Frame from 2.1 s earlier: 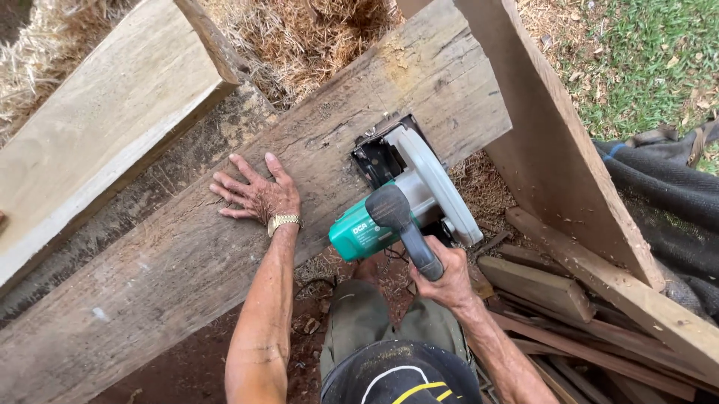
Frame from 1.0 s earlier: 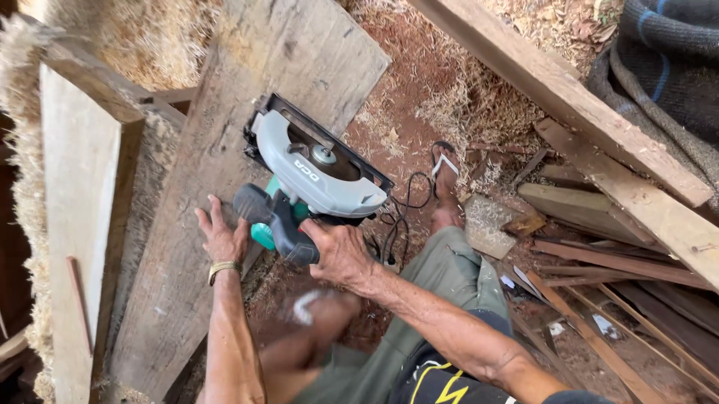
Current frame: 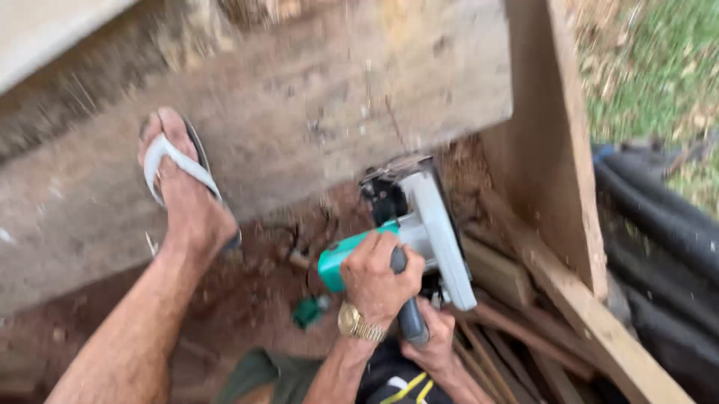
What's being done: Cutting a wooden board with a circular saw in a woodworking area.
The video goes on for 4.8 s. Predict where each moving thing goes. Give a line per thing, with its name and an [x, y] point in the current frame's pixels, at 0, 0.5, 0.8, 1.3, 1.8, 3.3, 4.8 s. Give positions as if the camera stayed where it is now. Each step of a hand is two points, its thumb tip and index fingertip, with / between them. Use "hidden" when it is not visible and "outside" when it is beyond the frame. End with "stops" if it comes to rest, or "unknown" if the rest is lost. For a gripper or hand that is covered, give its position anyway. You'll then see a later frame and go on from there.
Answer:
teal and grey circular saw: [407, 233] [403, 256] [400, 249] [397, 246] [399, 248] [390, 225] [381, 207]
left hand: [409, 257]/[399, 259] [408, 253]/[394, 249] [417, 259]/[389, 248] [409, 257]/[387, 251] [406, 259]/[385, 249] [397, 237]/[377, 229] [387, 216]/[366, 210]
right hand: [405, 332]/[408, 306] [390, 333]/[411, 302] [389, 319]/[403, 300] [387, 320]/[400, 310] [387, 319]/[402, 303] [387, 298]/[395, 292] [379, 283]/[386, 277]

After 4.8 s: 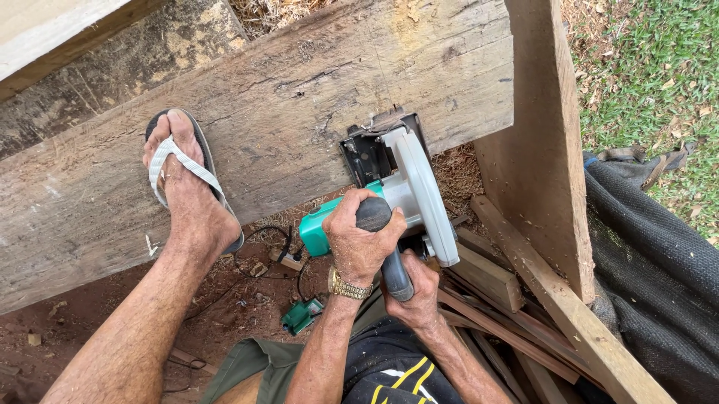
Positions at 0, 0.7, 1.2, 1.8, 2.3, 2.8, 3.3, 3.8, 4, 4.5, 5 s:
teal and grey circular saw: [389, 200] [384, 190] [381, 182] [378, 174] [375, 167] [371, 160] [368, 151] [363, 141] [362, 136] [358, 125] [355, 113]
left hand: [397, 210]/[377, 203] [393, 199]/[373, 191] [389, 190]/[368, 181] [386, 183]/[365, 175] [381, 174]/[360, 166] [378, 166]/[356, 158] [373, 156]/[351, 148] [368, 143]/[346, 135] [366, 138]/[343, 129] [361, 124]/[339, 116] [357, 112]/[334, 104]
right hand: [384, 274]/[391, 269] [380, 268]/[387, 259] [377, 261]/[384, 252] [374, 256]/[381, 249] [370, 249]/[380, 243] [366, 244]/[377, 237] [363, 236]/[373, 229] [358, 229]/[368, 220] [355, 227]/[365, 215] [353, 218]/[361, 206] [349, 209]/[359, 198]

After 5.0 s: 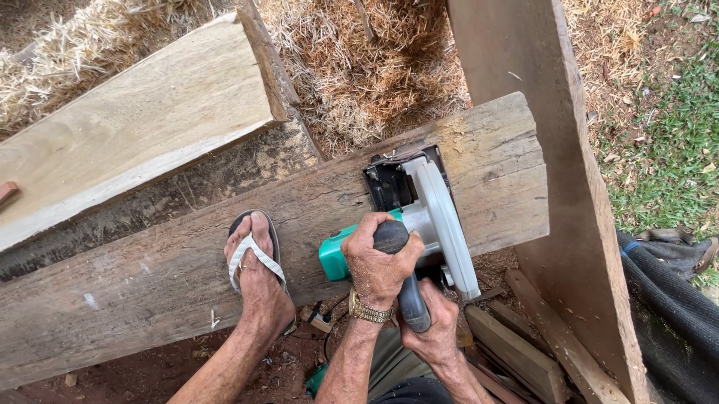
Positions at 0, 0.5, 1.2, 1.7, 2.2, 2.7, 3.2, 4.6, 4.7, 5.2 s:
teal and grey circular saw: [409, 228] [407, 217] [421, 215] [429, 213] [429, 208] [426, 202] [426, 197] stops
left hand: [413, 233]/[394, 225] [409, 220]/[390, 213] [403, 211]/[385, 200] [393, 203]/[373, 187] [396, 196]/[375, 183] [391, 189]/[372, 178] [388, 185]/[369, 172] [385, 178]/[366, 165] stops
right hand: [399, 306]/[409, 299] [399, 297]/[405, 287] [394, 299]/[401, 270] [385, 291]/[401, 267] [388, 289]/[401, 257] [388, 284]/[399, 254] [385, 281]/[399, 250] [380, 273]/[397, 250] [381, 274]/[396, 249] [380, 267]/[394, 248]

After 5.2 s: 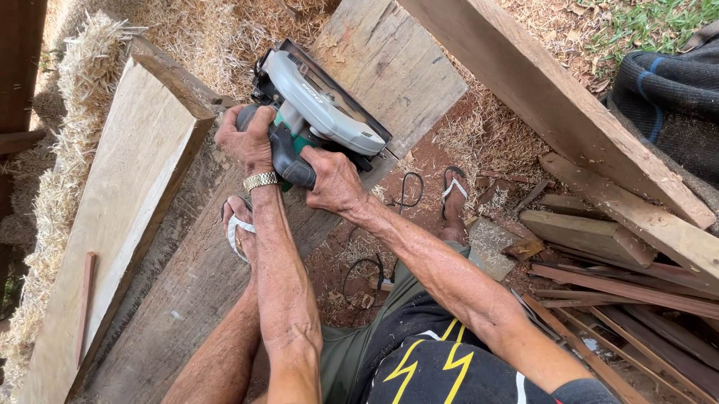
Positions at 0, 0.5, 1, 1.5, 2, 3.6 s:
teal and grey circular saw: [311, 109] [302, 107] [419, 159] [487, 204] [499, 194] [468, 229]
left hand: [268, 110]/[257, 110] [257, 105]/[247, 105] [412, 171]/[385, 167] [456, 206]/[433, 206] [353, 211]/[303, 194] outside
right hand: [310, 185]/[307, 163] [302, 181]/[299, 160] [444, 235]/[431, 199] [512, 241]/[499, 215] [491, 209]/[497, 194] [453, 237]/[434, 212]

